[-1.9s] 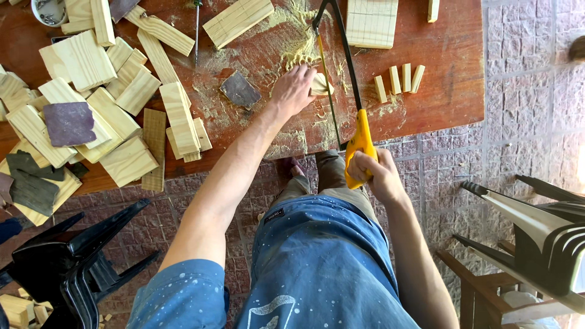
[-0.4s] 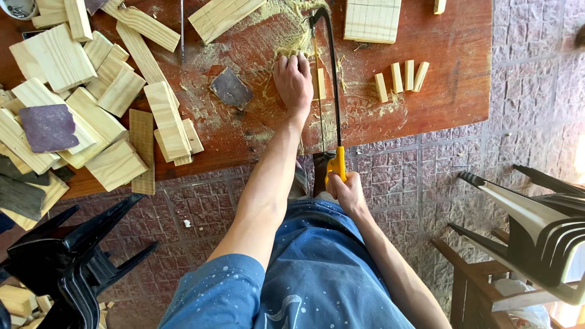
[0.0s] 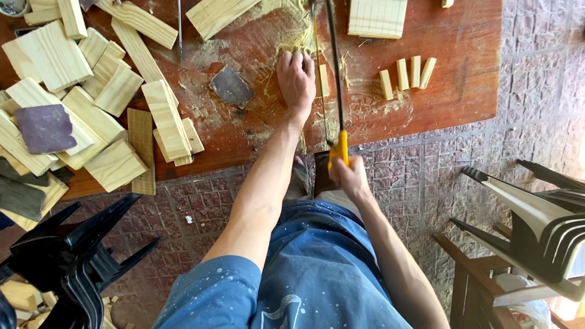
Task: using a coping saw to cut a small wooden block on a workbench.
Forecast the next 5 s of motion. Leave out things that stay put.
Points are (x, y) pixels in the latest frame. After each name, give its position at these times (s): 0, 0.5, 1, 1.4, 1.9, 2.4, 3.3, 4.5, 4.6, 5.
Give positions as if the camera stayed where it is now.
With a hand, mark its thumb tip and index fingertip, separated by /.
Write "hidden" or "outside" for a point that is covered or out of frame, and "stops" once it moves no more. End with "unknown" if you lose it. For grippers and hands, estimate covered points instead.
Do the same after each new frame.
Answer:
coping saw with yellow handle and black frame: (338, 82) (345, 78) (344, 101) (343, 82) (345, 84) (348, 90) (356, 80) (351, 66) (357, 84) (358, 85)
left hand: (307, 55)/(306, 62) (310, 53)/(309, 64) (310, 52)/(309, 63) (310, 50)/(310, 63) (313, 51)/(312, 64) (315, 50)/(314, 61) (321, 53)/(320, 63) stops
right hand: (333, 163)/(337, 177) (335, 159)/(339, 177) (339, 178)/(343, 194) (336, 158)/(335, 171) (334, 156)/(337, 172) (337, 166)/(343, 180) (339, 156)/(351, 171) (340, 144)/(351, 158) (342, 162)/(352, 176) (343, 158)/(353, 174)

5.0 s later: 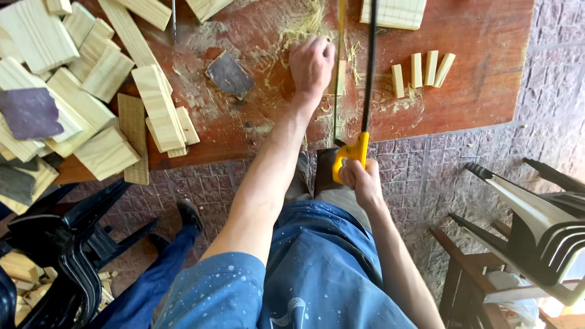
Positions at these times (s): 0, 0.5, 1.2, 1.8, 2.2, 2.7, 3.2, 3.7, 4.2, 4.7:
coping saw with yellow handle and black frame: (369, 80) (363, 93) (362, 83) (358, 83) (359, 83) (361, 88) (362, 81) (361, 83) (365, 76) (376, 48)
left hand: (329, 42)/(327, 56) (329, 42)/(328, 55) (329, 39)/(328, 50) (321, 37)/(319, 45) (322, 41)/(320, 47) (321, 39)/(320, 48) (321, 40)/(320, 48) (322, 40)/(322, 46) (323, 38)/(321, 45) (316, 36)/(316, 45)
right hand: (348, 158)/(357, 176) (348, 171)/(353, 189) (351, 164)/(360, 182) (336, 163)/(342, 182) (336, 161)/(342, 183) (336, 164)/(342, 182) (335, 158)/(342, 177) (337, 161)/(341, 181) (341, 156)/(353, 173) (343, 131)/(351, 149)

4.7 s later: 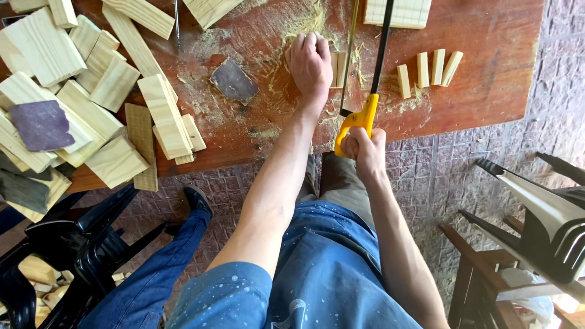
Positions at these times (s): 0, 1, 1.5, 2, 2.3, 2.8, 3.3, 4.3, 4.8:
coping saw with yellow handle and black frame: (382, 49) (367, 79) (367, 77) (361, 86) (358, 89) (366, 54) (367, 48) (370, 35) (359, 61)
left hand: (320, 37)/(320, 47) (319, 34)/(320, 47) (322, 36)/(322, 45) (324, 36)/(323, 46) (324, 33)/(322, 40) (323, 35)/(322, 44) (323, 33)/(322, 41) (324, 34)/(323, 42) (321, 27)/(320, 35)
right hand: (350, 133)/(359, 152) (342, 160)/(348, 180) (342, 159)/(349, 177) (338, 166)/(343, 182) (341, 172)/(345, 188) (343, 142)/(348, 157) (343, 134)/(347, 150) (344, 121)/(349, 137) (343, 144)/(349, 160)

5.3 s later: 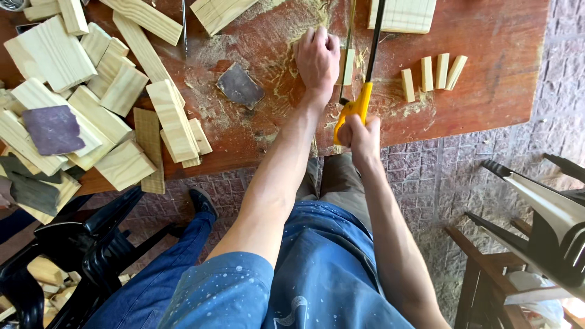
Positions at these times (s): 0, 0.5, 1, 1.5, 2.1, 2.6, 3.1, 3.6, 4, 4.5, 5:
coping saw with yellow handle and black frame: (375, 40) (378, 36) (377, 42) (365, 49) (367, 45) (367, 42) (369, 43) (364, 40) (363, 45) (370, 66) (396, 75)
small square wooden block with pencil lines: (344, 68) (342, 70) (344, 67) (338, 68) (337, 69) (336, 71) (334, 70) (330, 64) (329, 62) (333, 69) (334, 69)
left hand: (328, 36)/(328, 42) (329, 38)/(328, 43) (329, 36)/(327, 39) (324, 36)/(323, 47) (323, 38)/(322, 46) (323, 40)/(320, 47) (330, 55)/(322, 52) (331, 83)/(320, 45) (331, 82)/(318, 41) (332, 72)/(324, 49) (331, 76)/(330, 62)
right hand: (345, 127)/(348, 141) (350, 119)/(355, 135) (350, 124)/(358, 142) (348, 132)/(353, 149) (348, 138)/(355, 152) (351, 134)/(360, 149) (350, 131)/(358, 148) (349, 129)/(359, 146) (352, 136)/(361, 152) (357, 157)/(365, 176) (363, 165)/(373, 188)

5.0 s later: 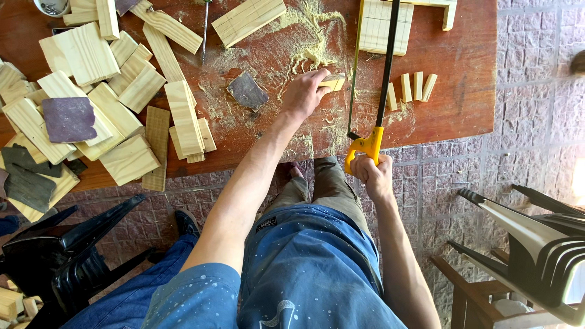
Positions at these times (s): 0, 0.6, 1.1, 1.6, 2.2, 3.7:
coping saw with yellow handle and black frame: (385, 82) (369, 82) (350, 75) (348, 78) (347, 85) (343, 111)
left hand: (329, 90)/(329, 78) (327, 88)/(327, 77) (328, 84)/(325, 65) (326, 83)/(322, 67) (325, 74)/(324, 66) (326, 59)/(325, 58)
right hand: (358, 160)/(367, 181) (351, 160)/(361, 180) (344, 151)/(350, 164) (345, 154)/(348, 167) (341, 157)/(340, 169) (340, 180)/(338, 193)

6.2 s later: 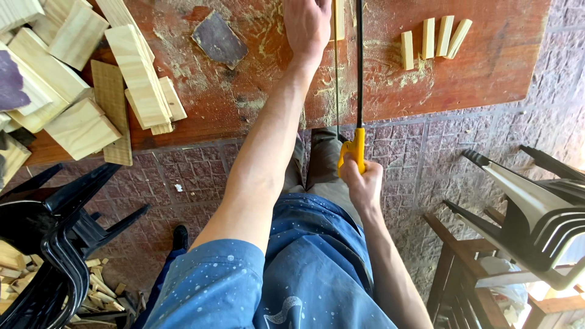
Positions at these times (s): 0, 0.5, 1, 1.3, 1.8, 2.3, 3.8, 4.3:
coping saw with yellow handle and black frame: (359, 73) (369, 81) (357, 65) (358, 64) (355, 62) (352, 61) (367, 52) (354, 45)
right hand: (346, 160)/(348, 178) (363, 167)/(367, 188) (369, 166)/(373, 185) (373, 170)/(376, 185) (370, 165)/(373, 183) (357, 167)/(359, 187) (352, 159)/(350, 179) (337, 153)/(334, 172)

